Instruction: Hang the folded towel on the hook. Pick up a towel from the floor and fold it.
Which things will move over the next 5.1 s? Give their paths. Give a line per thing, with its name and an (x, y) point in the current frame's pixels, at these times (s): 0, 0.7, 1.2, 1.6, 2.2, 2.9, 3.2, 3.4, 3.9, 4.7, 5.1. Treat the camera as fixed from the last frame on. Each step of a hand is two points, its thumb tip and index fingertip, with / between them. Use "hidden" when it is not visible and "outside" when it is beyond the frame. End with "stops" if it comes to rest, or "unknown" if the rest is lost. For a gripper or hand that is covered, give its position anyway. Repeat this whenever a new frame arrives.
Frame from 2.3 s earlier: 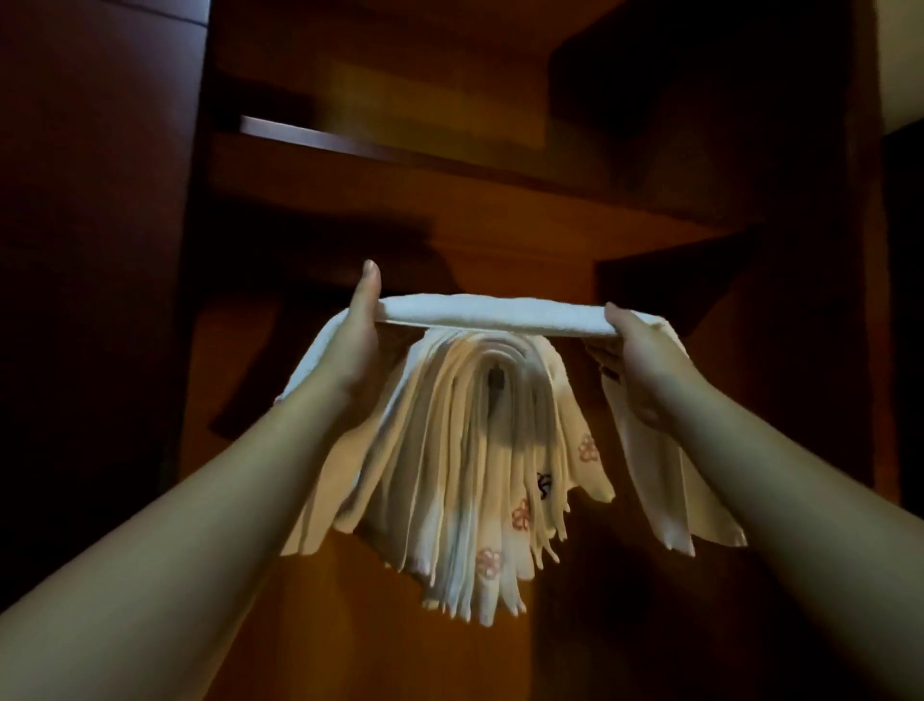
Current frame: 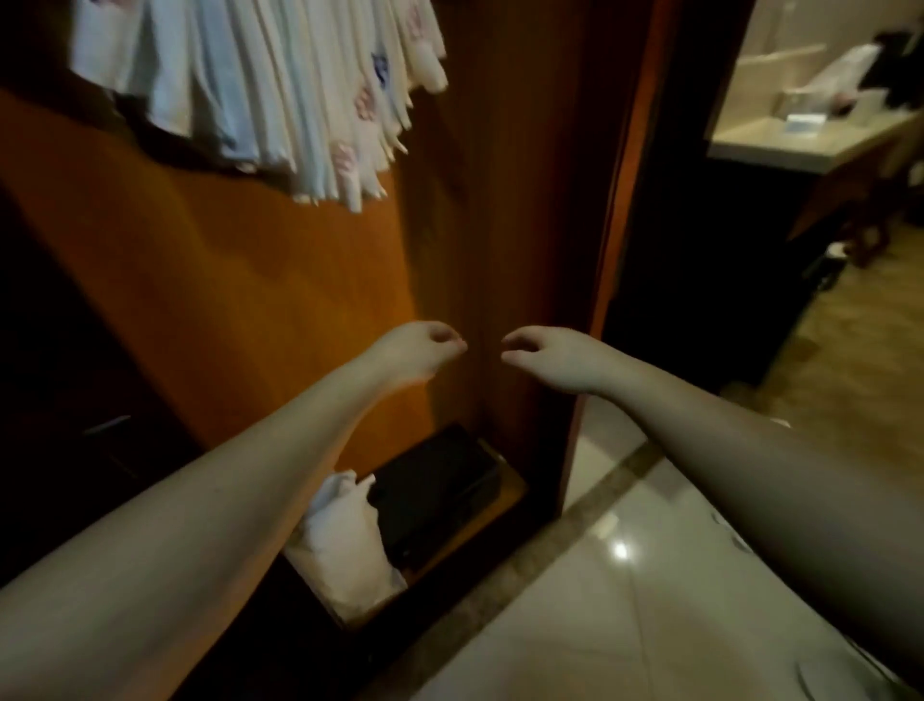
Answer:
white towel with red flower: hidden (748, 492) (748, 492) (748, 492) (748, 492) (756, 481) (778, 456) (797, 438) (812, 374) (853, 282) (869, 297)
left hand: (460, 344)/(458, 344) (718, 476)/(708, 486) (778, 469)/(770, 478) (749, 443)/(742, 446) (730, 486)/(728, 485) (740, 492)/(736, 489) (770, 458)/(770, 461) (784, 427)/(788, 427) (835, 341)/(843, 340) (889, 212)/(902, 218) (897, 227)/(888, 227)
right hand: (499, 349)/(500, 334) (775, 534)/(769, 534) (845, 528)/(845, 533) (806, 491)/(812, 498) (757, 503)/(768, 512) (761, 483)/(761, 491) (786, 450)/(782, 452) (805, 425)/(799, 430) (864, 340)/(854, 358) outside outside

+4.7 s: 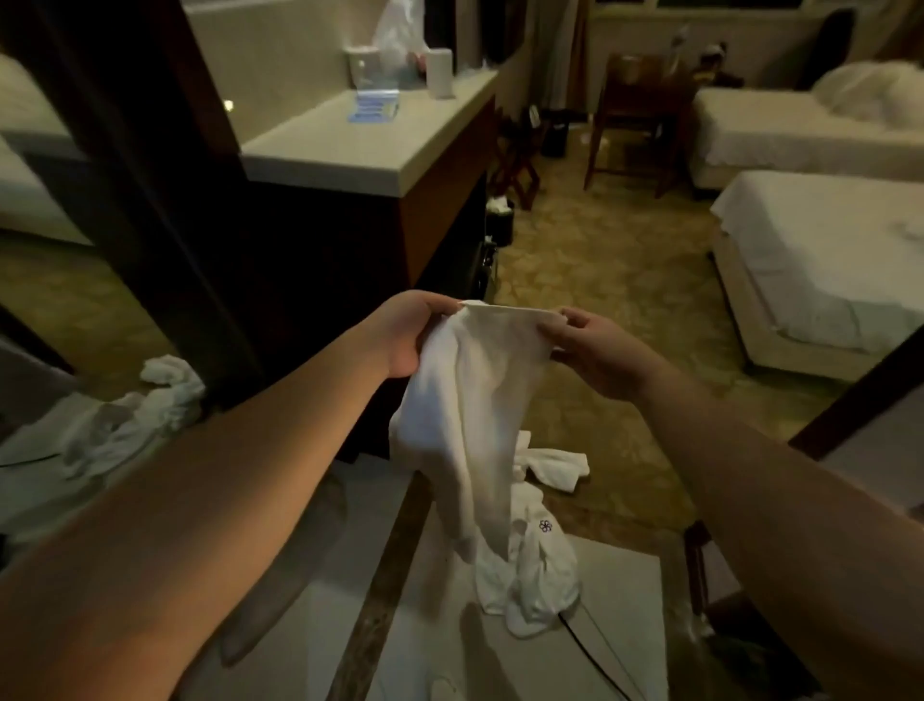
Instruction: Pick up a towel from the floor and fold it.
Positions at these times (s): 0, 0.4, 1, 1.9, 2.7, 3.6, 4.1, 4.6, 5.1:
white towel with red flower: (469, 412) (475, 527) outside hidden hidden hidden hidden hidden hidden
left hand: (462, 314)/(482, 317) (437, 476)/(430, 455) outside unknown
right hand: (537, 327)/(530, 329) (573, 331)/(542, 336) outside unknown

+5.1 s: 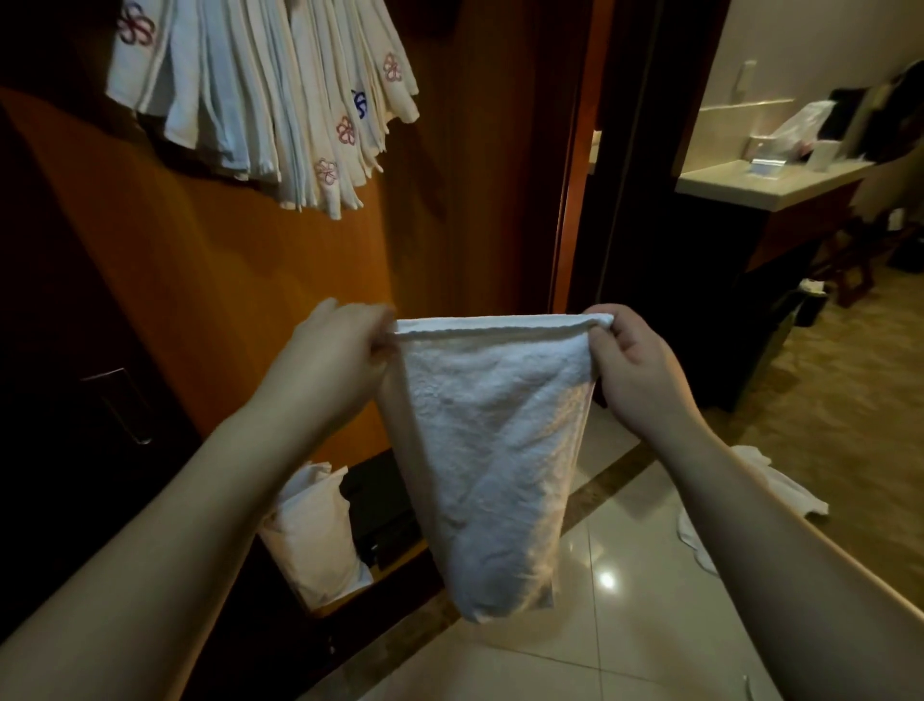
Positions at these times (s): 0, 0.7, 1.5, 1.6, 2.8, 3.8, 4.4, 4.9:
white towel with red flower: (491, 455) (519, 462) (513, 459) (526, 467) (483, 519) (504, 506) (514, 526) (521, 509)
left hand: (388, 340)/(396, 303) (392, 352)/(387, 329) (427, 317)/(452, 321) (435, 322)/(465, 324) (422, 454)/(429, 455) (496, 465)/(514, 454) (504, 442)/(525, 449) (504, 406)/(484, 393)
right hand: (593, 320)/(574, 317) (621, 296)/(601, 291) (610, 266)/(585, 259) (618, 277)/(581, 284) (540, 443)/(534, 450) (514, 478)/(498, 476) (497, 513)/(505, 456) (546, 384)/(525, 390)

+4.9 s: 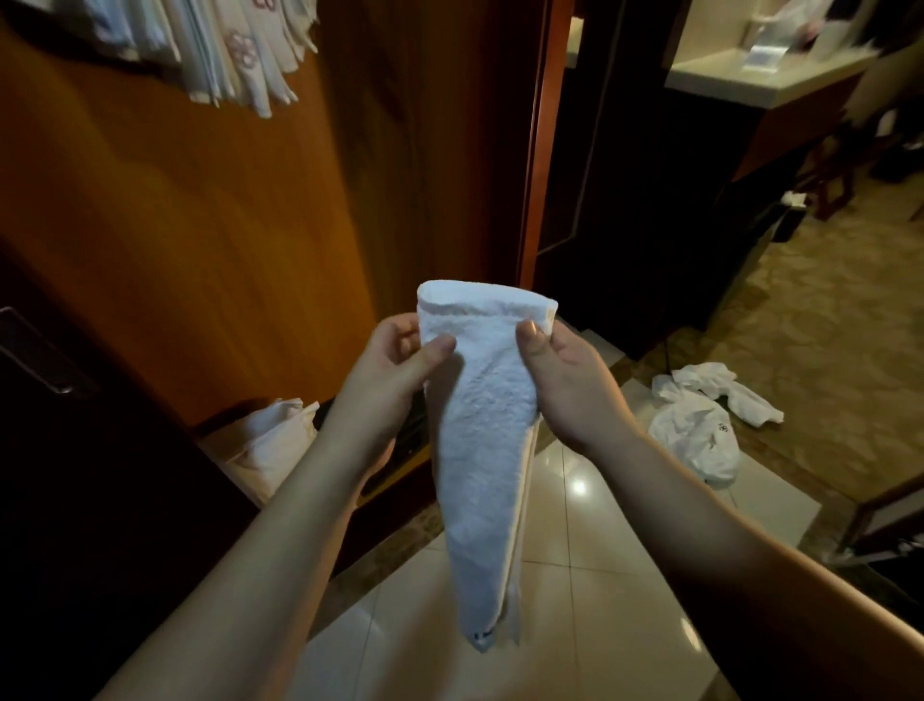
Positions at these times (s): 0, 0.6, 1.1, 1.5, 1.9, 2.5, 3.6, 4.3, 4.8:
white towel with red flower: (484, 448) (507, 377) (460, 340) (449, 310) (461, 299) (462, 325) (477, 248) (479, 51) outside
left hand: (462, 335)/(443, 320) (507, 306)/(507, 295) (442, 141)/(451, 168) (421, 80)/(445, 114) (396, 37)/(437, 61) (423, 50)/(411, 74) (448, 248)/(465, 253) (426, 178)/(479, 217) unknown
right hand: (510, 306)/(486, 314) (542, 178)/(523, 255) (478, 348)/(481, 334) (450, 373)/(453, 356) (470, 348)/(474, 315) (505, 363)/(456, 361) (534, 103)/(486, 164) outside/(444, 81) unknown

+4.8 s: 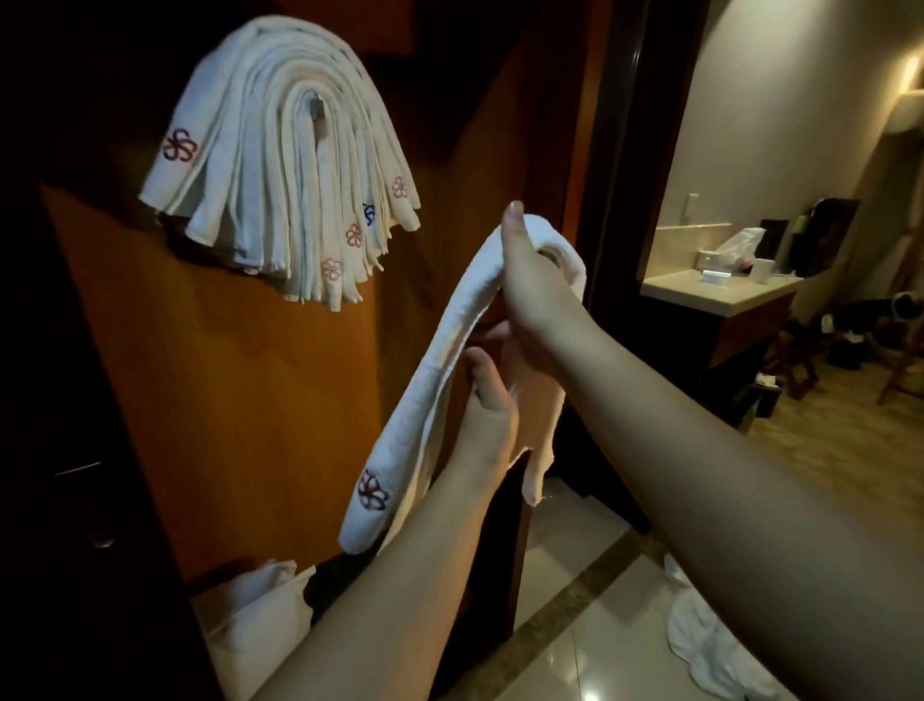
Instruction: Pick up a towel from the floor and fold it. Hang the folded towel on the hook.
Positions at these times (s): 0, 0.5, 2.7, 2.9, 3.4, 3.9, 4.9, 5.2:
white towel with red flower: (494, 291) (449, 255) (304, 21) (307, 20) (308, 19) (308, 19) hidden hidden

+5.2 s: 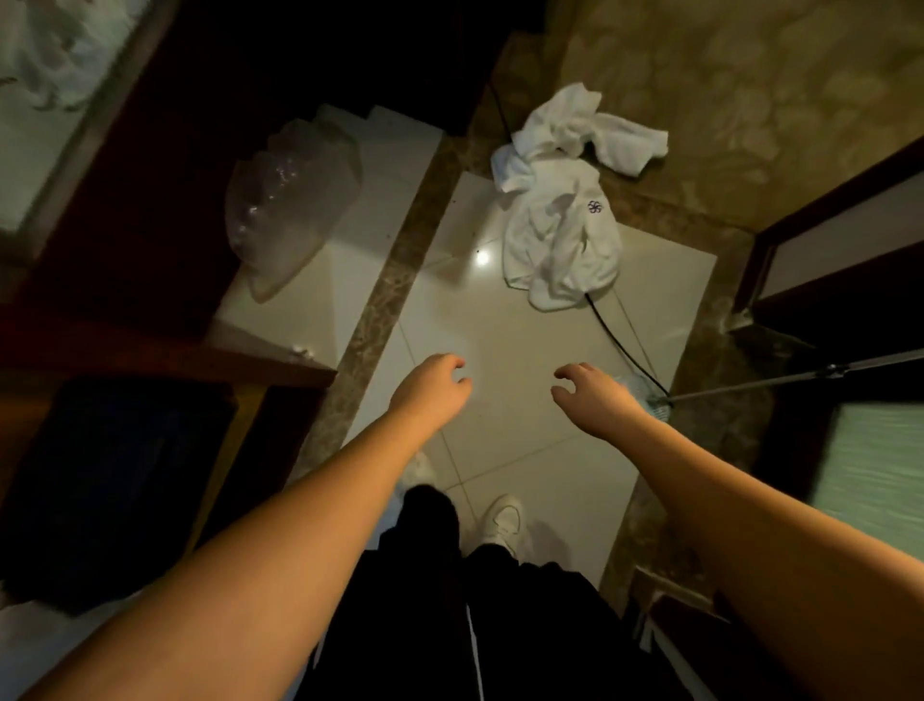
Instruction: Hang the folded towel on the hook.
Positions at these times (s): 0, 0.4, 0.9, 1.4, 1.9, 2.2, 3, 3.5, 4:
white towel with purple flower: (585, 243) (585, 243) (585, 243) (579, 251) (575, 208) (570, 146) outside outside hidden
left hand: (465, 377)/(458, 359) (507, 261)/(501, 253) (541, 211)/(536, 211) (567, 237)/(560, 233) (558, 194)/(547, 199) (557, 108)/(545, 116) outside unknown
right hand: (553, 388)/(556, 376) (577, 289)/(584, 283) (574, 217)/(584, 200) (582, 222)/(584, 217) (594, 166)/(604, 164) (616, 100)/(623, 90) outside unknown

